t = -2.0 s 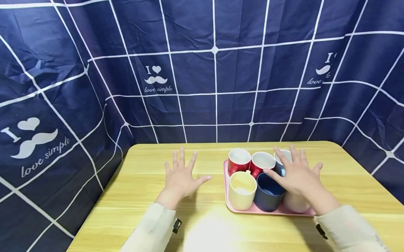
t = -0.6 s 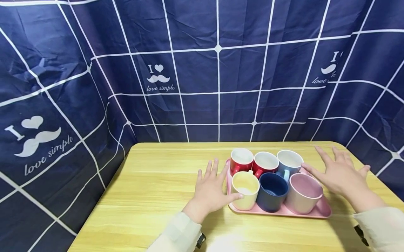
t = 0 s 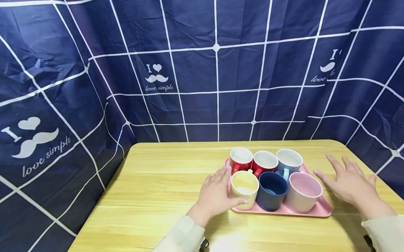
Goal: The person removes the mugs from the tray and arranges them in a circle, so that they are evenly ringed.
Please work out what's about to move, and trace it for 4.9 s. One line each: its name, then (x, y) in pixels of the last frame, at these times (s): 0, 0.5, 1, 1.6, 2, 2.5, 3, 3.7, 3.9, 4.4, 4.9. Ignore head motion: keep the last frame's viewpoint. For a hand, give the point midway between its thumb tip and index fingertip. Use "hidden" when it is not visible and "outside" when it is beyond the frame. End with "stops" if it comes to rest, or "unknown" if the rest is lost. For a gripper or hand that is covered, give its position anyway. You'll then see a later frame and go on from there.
pale yellow mug: (244, 190) (244, 190) (244, 190) (244, 189) (244, 190) (244, 189) (242, 175) (211, 147) (203, 148) (192, 150) (186, 151)
left hand: (245, 184) (247, 186) (248, 186) (250, 186) (251, 188) (251, 188) (248, 172) (216, 145) (208, 146) (196, 147) (190, 148)
right hand: (331, 162) (333, 178) (333, 192) (335, 201) stops

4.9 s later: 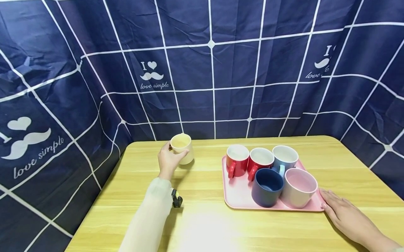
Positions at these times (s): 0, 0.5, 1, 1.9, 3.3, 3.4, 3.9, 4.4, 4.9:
left hand: (187, 146) (185, 147) (185, 149) (180, 143) (228, 150) (235, 155) (261, 176) (270, 182) (275, 182)

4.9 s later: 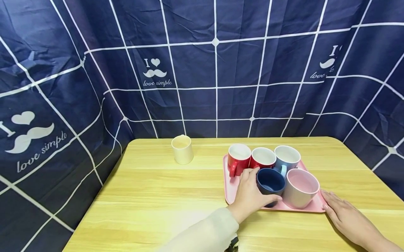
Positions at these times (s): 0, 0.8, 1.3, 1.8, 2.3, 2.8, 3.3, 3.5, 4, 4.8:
navy blue mug: (270, 187) (270, 186) (276, 175) (267, 148) (230, 133) (196, 132) (169, 135) (163, 139) (159, 147) (162, 158)
left hand: (277, 183) (279, 184) (285, 172) (275, 143) (237, 127) (202, 125) (175, 128) (168, 132) (163, 142) (167, 154)

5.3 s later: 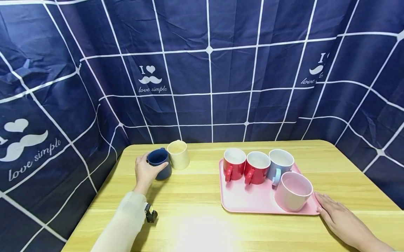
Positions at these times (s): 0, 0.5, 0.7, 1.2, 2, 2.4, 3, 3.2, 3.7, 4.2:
left hand: (164, 159) (165, 159) (164, 159) (161, 155) (179, 132) (209, 137) (255, 155) (271, 163) (293, 180) (298, 184)

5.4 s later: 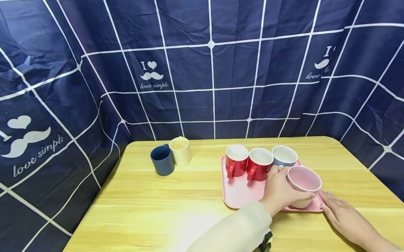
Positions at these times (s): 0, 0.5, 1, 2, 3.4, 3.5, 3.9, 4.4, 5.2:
pink mug: (302, 186) (313, 165) (300, 139) (223, 124) (200, 160) stops
left hand: (314, 183) (323, 163) (308, 136) (230, 118) (207, 155) (205, 155) (203, 156) stops

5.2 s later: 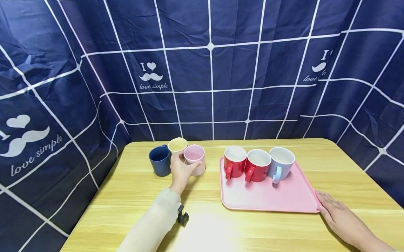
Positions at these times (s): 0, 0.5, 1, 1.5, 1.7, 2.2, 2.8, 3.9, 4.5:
left hand: (199, 157) (197, 153) (192, 128) (204, 114) (214, 120) (228, 148) (236, 166) (238, 174) (237, 172)

